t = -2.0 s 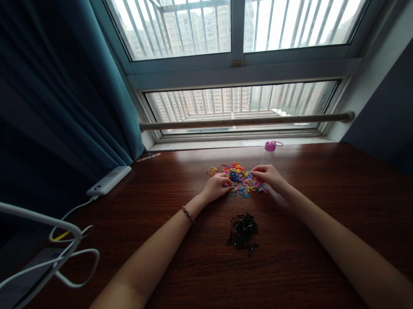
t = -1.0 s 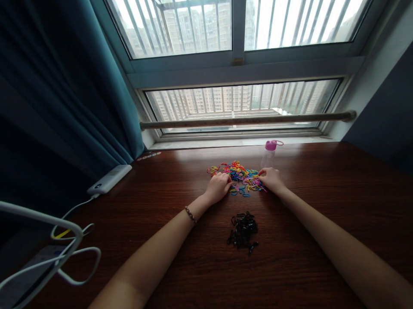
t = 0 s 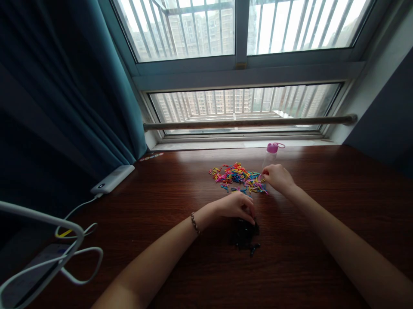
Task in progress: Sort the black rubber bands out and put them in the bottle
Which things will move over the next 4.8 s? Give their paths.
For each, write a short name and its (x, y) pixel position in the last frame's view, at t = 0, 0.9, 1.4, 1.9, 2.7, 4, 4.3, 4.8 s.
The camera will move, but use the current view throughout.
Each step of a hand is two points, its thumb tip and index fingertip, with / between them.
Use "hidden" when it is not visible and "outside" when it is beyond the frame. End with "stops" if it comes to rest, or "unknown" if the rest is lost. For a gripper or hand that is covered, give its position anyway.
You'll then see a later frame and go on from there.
black rubber band: (262, 177) (240, 219) hidden hidden hidden hidden hidden hidden
black rubber band: hidden hidden hidden hidden hidden (246, 187) (245, 206) hidden
left hand: (256, 226)/(254, 221) (226, 179)/(226, 171) (224, 178)/(229, 173) (222, 176)/(225, 169) (214, 173)/(218, 169) (215, 170)/(214, 166) (217, 169)/(216, 168) (240, 186)/(240, 193)
right hand: (265, 174)/(263, 175) (249, 226)/(240, 224) (263, 182)/(260, 183) (260, 184)/(262, 185) (259, 181)/(258, 181) (246, 190)/(249, 194) (247, 205)/(246, 210) (248, 187)/(239, 186)

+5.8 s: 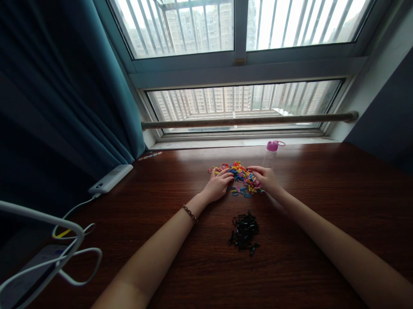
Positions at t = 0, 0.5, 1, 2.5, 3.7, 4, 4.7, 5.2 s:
left hand: (229, 183)/(237, 180) (221, 170)/(222, 169) (235, 183)/(234, 180) (224, 173)/(223, 171) (237, 183)/(237, 190) (220, 173)/(225, 171) (223, 179)/(229, 175) (223, 178)/(229, 174)
right hand: (252, 172)/(246, 169) (245, 191)/(244, 187) (243, 185)/(237, 178) (241, 177)/(235, 174) (249, 166)/(248, 168) (245, 194)/(238, 194) (244, 176)/(240, 177) (241, 185)/(245, 194)

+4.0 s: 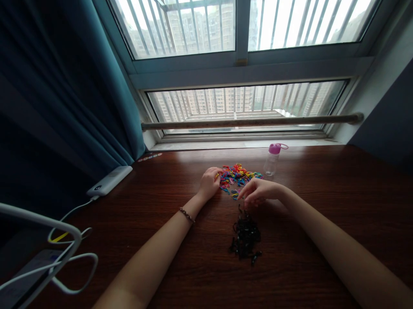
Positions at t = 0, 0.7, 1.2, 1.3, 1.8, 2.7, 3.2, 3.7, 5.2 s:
black rubber band: hidden hidden (240, 189) (244, 217) hidden hidden hidden hidden hidden
left hand: (221, 176)/(226, 174) (223, 182)/(230, 177) (224, 181)/(230, 177) (224, 179)/(228, 176) (242, 194)/(244, 194) (225, 178)/(229, 179) (223, 177)/(226, 175) (218, 178)/(220, 175) (235, 185)/(237, 180)
right hand: (246, 199)/(239, 199) (246, 179)/(241, 180) (242, 190)/(247, 199) (243, 202)/(244, 210) (248, 176)/(243, 175) (251, 173)/(249, 173) (249, 172)/(248, 173) (248, 174)/(246, 174) (250, 177)/(247, 178)

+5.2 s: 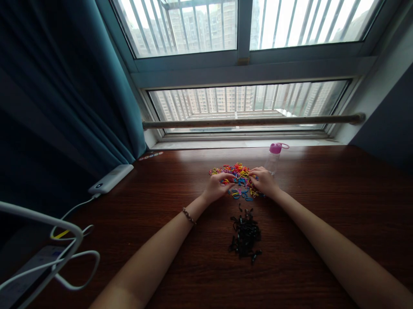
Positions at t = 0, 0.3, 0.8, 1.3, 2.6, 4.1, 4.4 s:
black rubber band: (234, 180) (250, 221) hidden hidden hidden hidden hidden
left hand: (235, 184)/(237, 180) (249, 221)/(249, 220) (241, 195)/(241, 195) (223, 181)/(230, 181) (244, 203)/(244, 205) (218, 171)/(220, 174) (200, 164)/(203, 161)
right hand: (251, 176)/(247, 178) (253, 172)/(251, 176) (252, 176)/(251, 175) (252, 174)/(250, 174) (250, 171)/(249, 170) (248, 176)/(243, 176) (245, 179)/(240, 171)

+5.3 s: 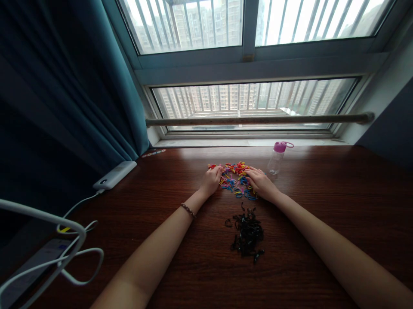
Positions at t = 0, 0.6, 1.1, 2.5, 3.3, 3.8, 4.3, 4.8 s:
left hand: (223, 170)/(226, 171) (226, 181)/(234, 181) (224, 176)/(229, 163) (229, 175)/(232, 172) (244, 188)/(241, 191) (234, 187)/(244, 186) (235, 182)/(239, 180) (240, 202)/(243, 200)
right hand: (248, 178)/(243, 173) (249, 176)/(244, 176) (249, 177)/(244, 170) (244, 182)/(240, 178) (252, 190)/(249, 189) (250, 175)/(246, 176) (250, 180)/(244, 181) (253, 175)/(247, 175)

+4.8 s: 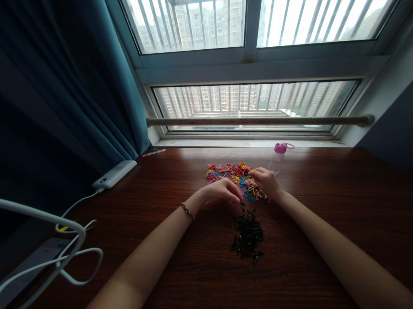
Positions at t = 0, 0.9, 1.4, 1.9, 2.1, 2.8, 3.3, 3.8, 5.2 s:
left hand: (241, 203)/(243, 201) (236, 183)/(242, 177) (236, 182)/(235, 185) (234, 180)/(236, 175) (236, 182)/(239, 177) (256, 224)/(250, 220) (233, 179)/(237, 175) (241, 168)/(242, 170) (227, 171)/(230, 172)

